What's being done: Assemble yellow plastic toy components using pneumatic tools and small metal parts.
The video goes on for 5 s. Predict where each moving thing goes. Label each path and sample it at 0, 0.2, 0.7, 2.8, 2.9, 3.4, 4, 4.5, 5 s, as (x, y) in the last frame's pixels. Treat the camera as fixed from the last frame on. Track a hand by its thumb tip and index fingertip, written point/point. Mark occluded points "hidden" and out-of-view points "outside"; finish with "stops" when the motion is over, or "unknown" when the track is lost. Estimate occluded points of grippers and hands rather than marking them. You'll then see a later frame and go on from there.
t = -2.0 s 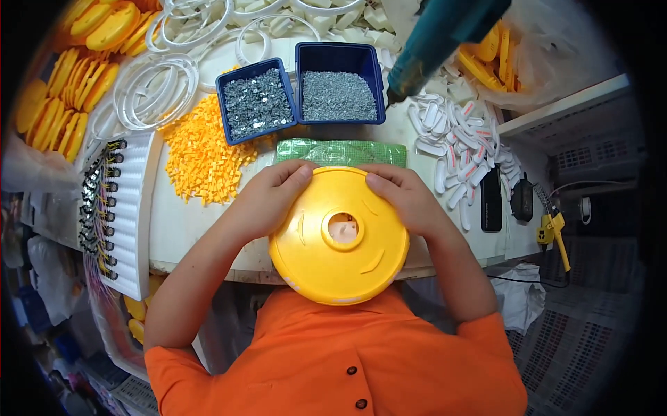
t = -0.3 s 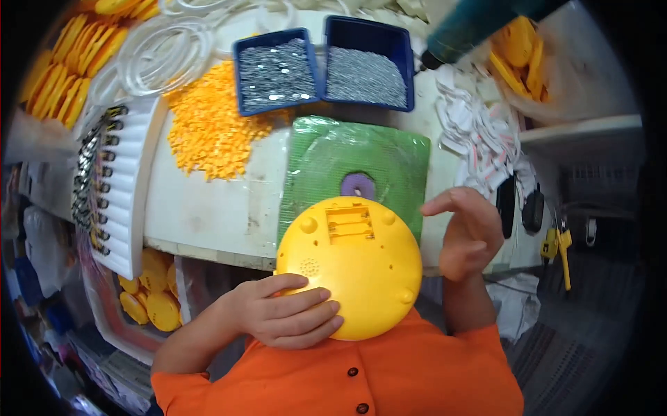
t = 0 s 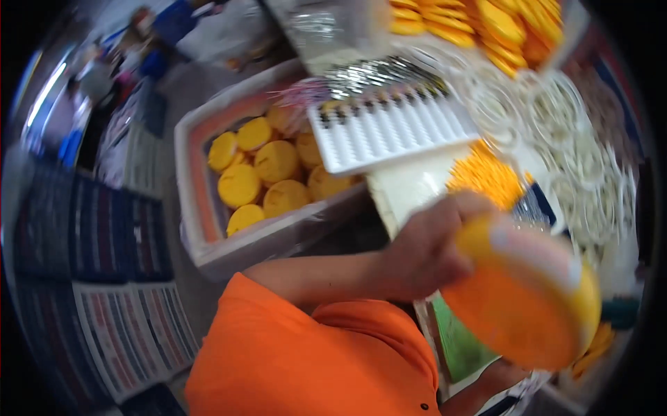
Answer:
assembled round yellow toy: (521, 291) (284, 100) (293, 174) hidden hidden hidden hidden hidden hidden
left hand: (467, 279)/(482, 221) (210, 137)/(218, 120) (268, 174)/(266, 180) (445, 284)/(458, 270) (445, 286)/(458, 271) (452, 283)/(458, 269) (444, 288)/(450, 276) stops
right hand: (522, 345)/(533, 334) (484, 309)/(480, 297) (418, 281)/(416, 273) (448, 278)/(438, 276) (448, 278)/(438, 277) (454, 277)/(442, 270) (446, 290)/(433, 281) (448, 287)/(437, 276) (449, 286)/(436, 282)

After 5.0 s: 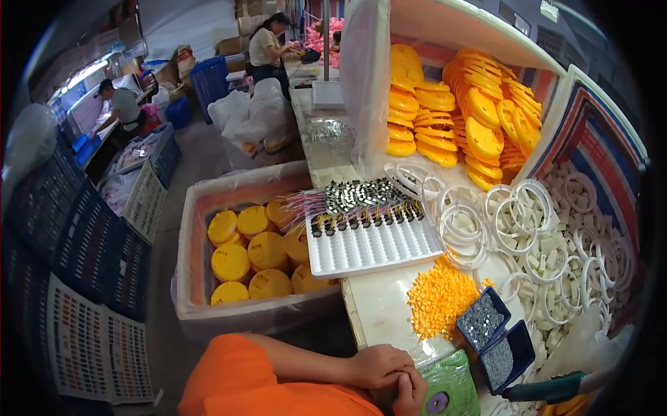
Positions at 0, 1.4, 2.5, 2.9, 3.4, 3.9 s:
yellow round base shell: hidden hidden (435, 108) (457, 271) (437, 386) (434, 397)
left hand: (400, 376)/(408, 367) (400, 160)/(402, 154) (424, 95)/(430, 90) (492, 234)/(492, 229) (447, 365)/(470, 353) (415, 374)/(437, 363)
right hand: (404, 374)/(392, 370) (408, 358)/(409, 356) (402, 362)/(404, 362) (467, 358)/(466, 341) (445, 412)/(444, 401) outside

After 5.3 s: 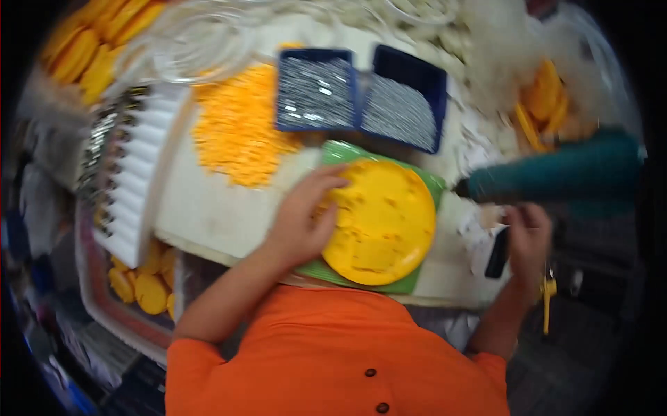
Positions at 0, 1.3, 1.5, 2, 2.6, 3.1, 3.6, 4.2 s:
white square gearbox: hidden (380, 222) (382, 236) (380, 226) stops
left hand: (333, 209)/(346, 186) (364, 240)/(380, 207) (373, 245)/(387, 211) (376, 233)/(390, 200) (399, 110)/(398, 105) (404, 120)/(401, 108) (331, 188)/(325, 178) (362, 214)/(361, 207)
right hand: (511, 215)/(508, 211) (398, 230)/(398, 217) (405, 230)/(404, 216) (405, 221)/(400, 201) (418, 111)/(420, 108) (415, 116)/(421, 116) (474, 133)/(477, 131) (401, 215)/(404, 212)

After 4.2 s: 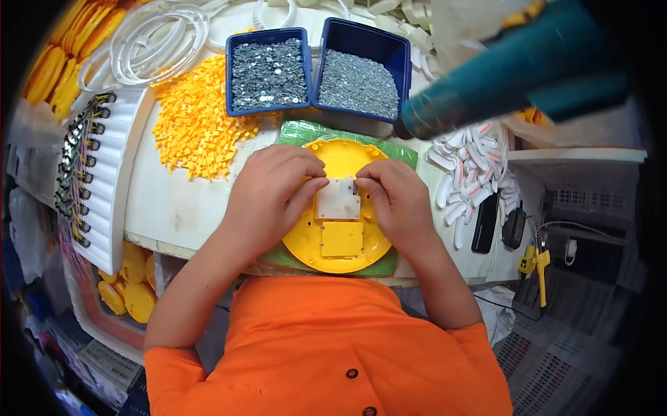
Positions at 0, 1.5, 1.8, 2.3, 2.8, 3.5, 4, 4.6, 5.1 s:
teal power screwdriver: (505, 78) (505, 78) (505, 78) (505, 78) (505, 78) (505, 78) (487, 194) (463, 215) hidden
left hand: (319, 187)/(315, 179) (349, 88)/(348, 80) (356, 90)/(352, 83) (275, 161)/(271, 147) (312, 224)/(313, 218) (322, 220)/(328, 194) (360, 231)/(366, 166) (369, 222)/(373, 165) (369, 218)/(376, 163)
right hand: (363, 183)/(366, 180) (379, 92)/(382, 89) (381, 96)/(385, 93) (408, 140)/(412, 133) (365, 225)/(364, 218) (586, 191)/(521, 76) (550, 215)/(425, 132) (488, 231)/(409, 164) (426, 188)/(418, 216)

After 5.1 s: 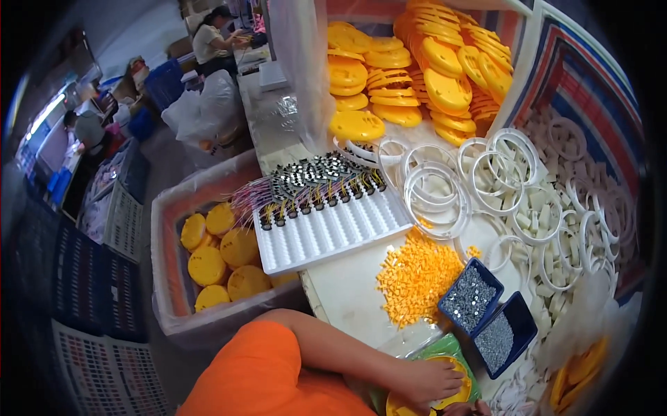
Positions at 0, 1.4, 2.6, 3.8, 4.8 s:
teal power screwdriver: hidden hidden (509, 415) (495, 386) (537, 371)
left hand: (422, 411)/(459, 386) (434, 405)/(460, 387) (392, 403)/(410, 396) (397, 400)/(412, 397) (397, 395)/(411, 392)
right hand: outside outside outside/(498, 392) (477, 398)/(475, 386) (466, 415)/(475, 384)

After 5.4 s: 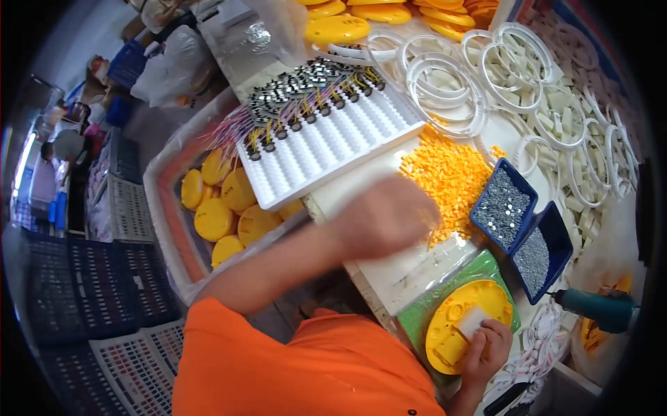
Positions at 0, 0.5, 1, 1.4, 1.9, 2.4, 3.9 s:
teal power screwdriver: (596, 308) (596, 308) (596, 308) (596, 308) (596, 308) (596, 308) (546, 326)
small round speaker with wires: (254, 156) (256, 154) (325, 173) (466, 322) (459, 311) stops
left hand: (412, 229)/(421, 222) (262, 124)/(261, 116) (303, 147)/(304, 138) (481, 304)/(504, 304) (455, 291)/(465, 279) (492, 206)/(495, 199) (452, 319)/(467, 299)
right hand: (480, 336)/(482, 333) (487, 342)/(491, 332) (467, 354)/(477, 336) (460, 324)/(453, 308) (452, 320)/(462, 313) (454, 334)/(466, 325) (553, 384)/(543, 308)

